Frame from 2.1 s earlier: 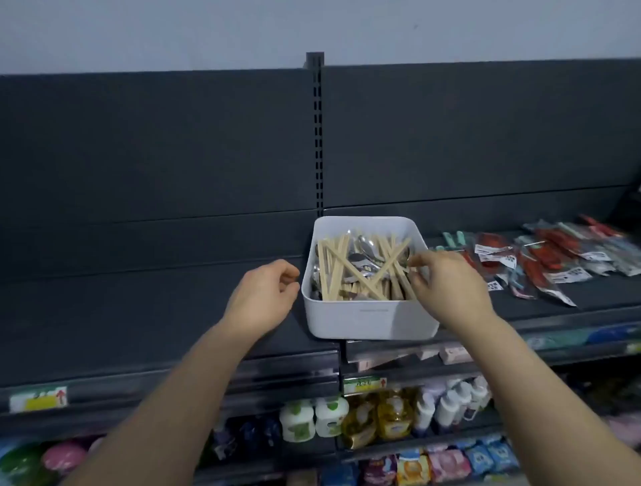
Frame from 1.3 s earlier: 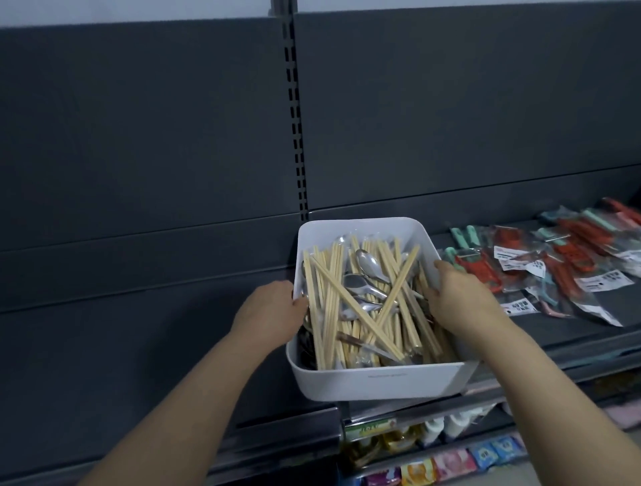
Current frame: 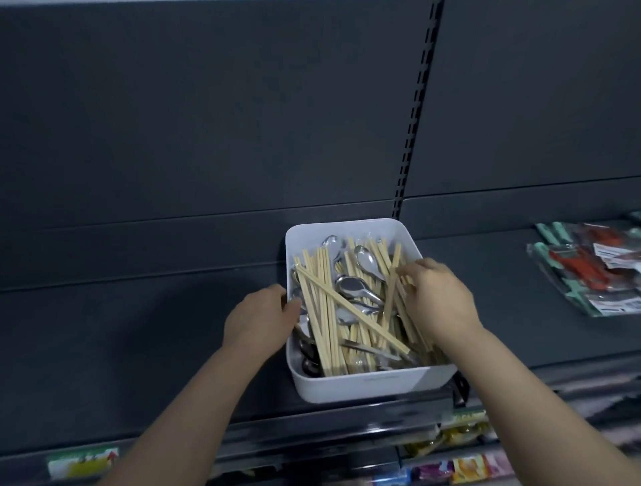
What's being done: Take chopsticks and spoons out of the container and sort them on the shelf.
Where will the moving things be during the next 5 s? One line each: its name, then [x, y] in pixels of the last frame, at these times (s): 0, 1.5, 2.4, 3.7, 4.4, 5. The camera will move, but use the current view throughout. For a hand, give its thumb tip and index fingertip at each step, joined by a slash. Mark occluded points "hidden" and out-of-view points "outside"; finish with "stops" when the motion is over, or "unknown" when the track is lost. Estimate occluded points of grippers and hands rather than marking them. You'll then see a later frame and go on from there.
bunch of wrapped chopsticks: [322, 313] [330, 311] [161, 326] [99, 357] stops
bunch of wrapped chopsticks: [393, 299] [400, 292] [241, 296] [142, 340] stops
left hand: [295, 292]/[284, 306] [331, 297]/[320, 284] [153, 300]/[169, 299] [220, 277]/[229, 273] [312, 290]/[314, 294] [347, 285]/[336, 294]
right hand: [416, 286]/[396, 266] [405, 282]/[406, 271] [235, 286]/[236, 286] [301, 287]/[296, 284] [403, 294]/[398, 286] [403, 276]/[396, 270]

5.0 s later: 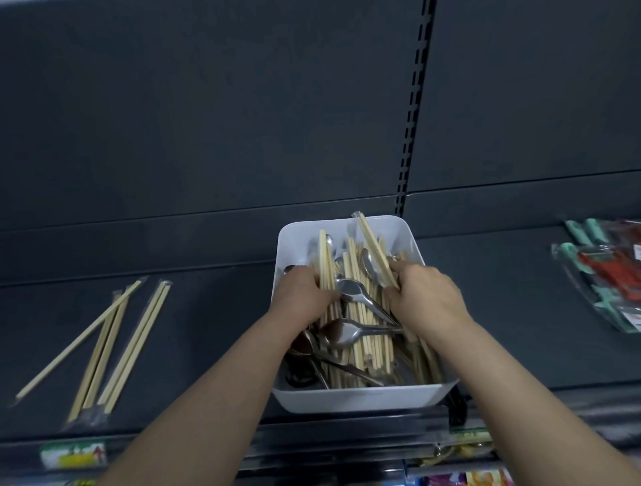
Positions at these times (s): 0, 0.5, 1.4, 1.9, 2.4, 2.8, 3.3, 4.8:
wrapped chopsticks: [325, 286] [221, 231] [86, 346] stops
bunch of wrapped chopsticks: [391, 281] [333, 232] [142, 333] stops
bunch of metal spoons: hidden hidden hidden hidden [350, 305] [362, 295] [388, 274] [442, 252]
bunch of metal spoons: hidden hidden hidden hidden hidden hidden [336, 344] [389, 255]
left hand: [337, 288]/[325, 297] [225, 213]/[228, 213] [85, 331]/[101, 314] [218, 287]/[227, 278] [301, 278]/[311, 273] [305, 301]/[315, 297] [349, 346]/[352, 345] [395, 248]/[376, 261]
right hand: [396, 280]/[391, 273] [330, 242]/[321, 220] [142, 328]/[152, 325] [290, 301]/[289, 296] [366, 314]/[368, 307] [369, 306]/[382, 293] [407, 287]/[406, 271] [458, 267]/[457, 271]

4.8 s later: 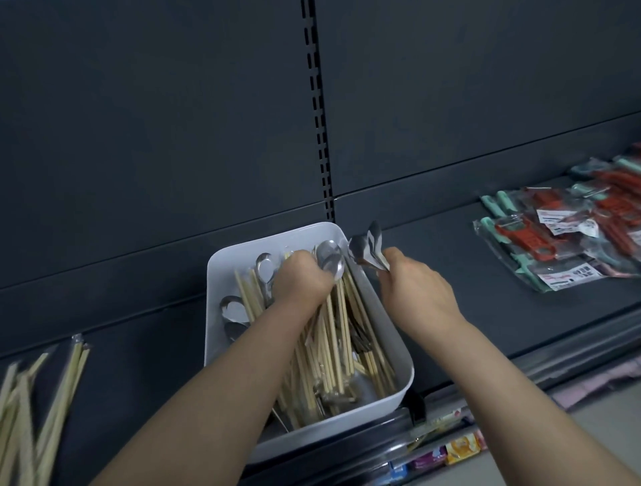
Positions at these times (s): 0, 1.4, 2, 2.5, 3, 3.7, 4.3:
bunch of metal spoons: [373, 256] outside outside outside stops
bunch of metal spoons: [325, 266] outside outside outside stops
left hand: [331, 257]/[315, 274] outside outside outside outside [116, 436]/[136, 429] [269, 312]/[279, 309]
right hand: [391, 268]/[390, 272] outside outside outside outside [201, 476]/[206, 447] [343, 331]/[334, 324]

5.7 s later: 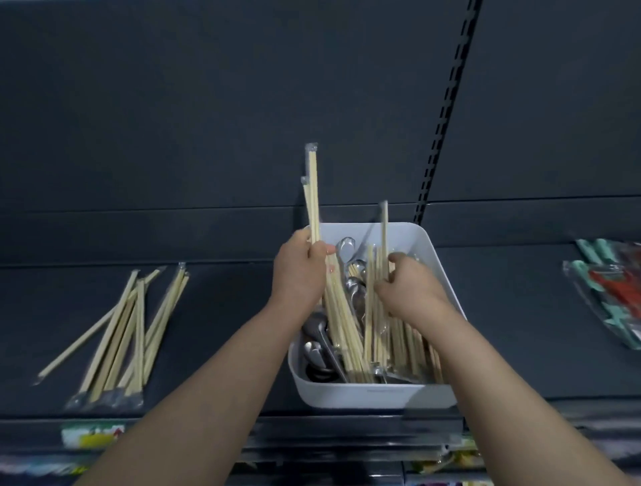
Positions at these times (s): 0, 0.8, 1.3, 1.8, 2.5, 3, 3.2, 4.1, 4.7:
bunch of wrapped chopsticks: [317, 235] [160, 328] [171, 323] [171, 323] [171, 323] [171, 323] [171, 323] hidden hidden
wrapped chopsticks: [385, 276] [211, 331] stops
bunch of wrapped chopsticks: hidden hidden hidden [345, 296] [338, 305] [347, 276] [317, 245] [162, 333] [171, 326]
bunch of wrapped chopsticks: hidden hidden hidden hidden [392, 303] [402, 292] [373, 269] [207, 327] [207, 327]
left hand: [320, 243]/[328, 239] [152, 294]/[164, 288] [306, 276]/[319, 274] [349, 298]/[331, 281] [330, 306]/[317, 283] [351, 283]/[343, 290] [322, 250]/[308, 267] [167, 299]/[165, 289] [335, 286]/[341, 284]
right hand: [381, 277]/[384, 269] [201, 317]/[207, 320] [383, 305]/[364, 292] [418, 312]/[399, 305] [388, 320]/[396, 316] [409, 308]/[407, 304] [368, 276]/[369, 266] [211, 306]/[216, 306] [411, 314]/[401, 305]

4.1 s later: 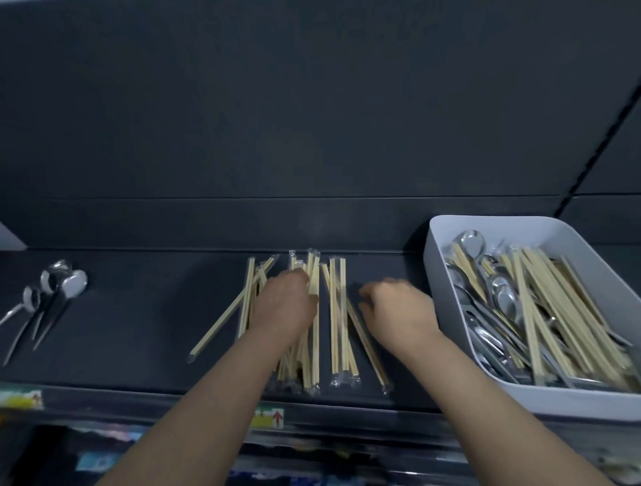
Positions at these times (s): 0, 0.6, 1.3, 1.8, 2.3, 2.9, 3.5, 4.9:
wrapped chopsticks: hidden [535, 316] [526, 289] [518, 275] [336, 303] hidden hidden hidden
bunch of wrapped chopsticks: hidden hidden [581, 310] [576, 283] [389, 301] [383, 303] [379, 306] [379, 306]
metal soup spoon: hidden hidden hidden hidden hidden hidden [549, 309] [614, 287]
left hand: [312, 287]/[304, 276] [505, 282]/[506, 280] [521, 292]/[522, 296] [525, 273]/[519, 277] [343, 294]/[330, 292] [406, 263]/[411, 259] [494, 281]/[496, 280] [498, 238]/[499, 246]
right hand: [365, 296]/[364, 297] [598, 317]/[575, 305] [615, 324]/[592, 315] [592, 311]/[588, 312] [402, 317]/[397, 315] [471, 284]/[457, 275] [549, 334]/[548, 330] [595, 299]/[585, 287]

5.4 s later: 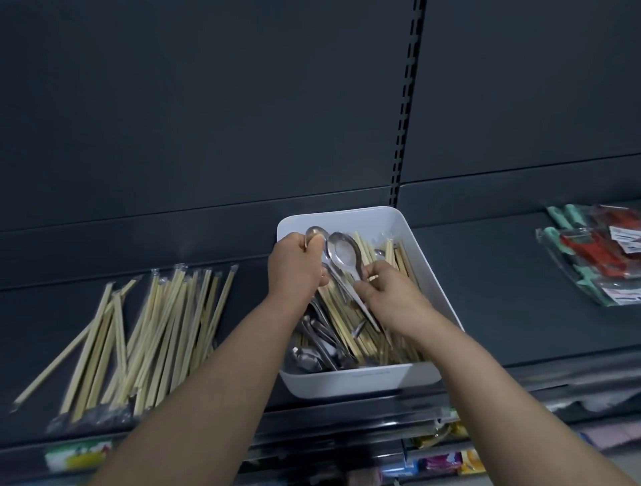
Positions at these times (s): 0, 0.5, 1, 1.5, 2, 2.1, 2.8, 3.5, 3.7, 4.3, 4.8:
metal spoon: [335, 271] [102, 341] outside outside outside outside outside hidden hidden hidden hidden
metal soup spoon: [355, 271] [127, 301] outside outside outside outside outside hidden hidden hidden hidden
bunch of wrapped chopsticks: hidden hidden hidden hidden hidden hidden hidden hidden hidden [382, 283] [382, 256]
left hand: [316, 236]/[317, 255] [116, 310]/[133, 310] outside outside outside outside outside [250, 305]/[260, 300] [298, 273]/[310, 269] [326, 276]/[325, 286] [345, 291]/[324, 282]
right hand: [353, 276]/[359, 279] [153, 293]/[160, 293] outside outside outside outside [10, 367]/[25, 359] [316, 357]/[312, 344] [364, 330]/[354, 321] [386, 279]/[383, 274] [392, 259]/[383, 261]

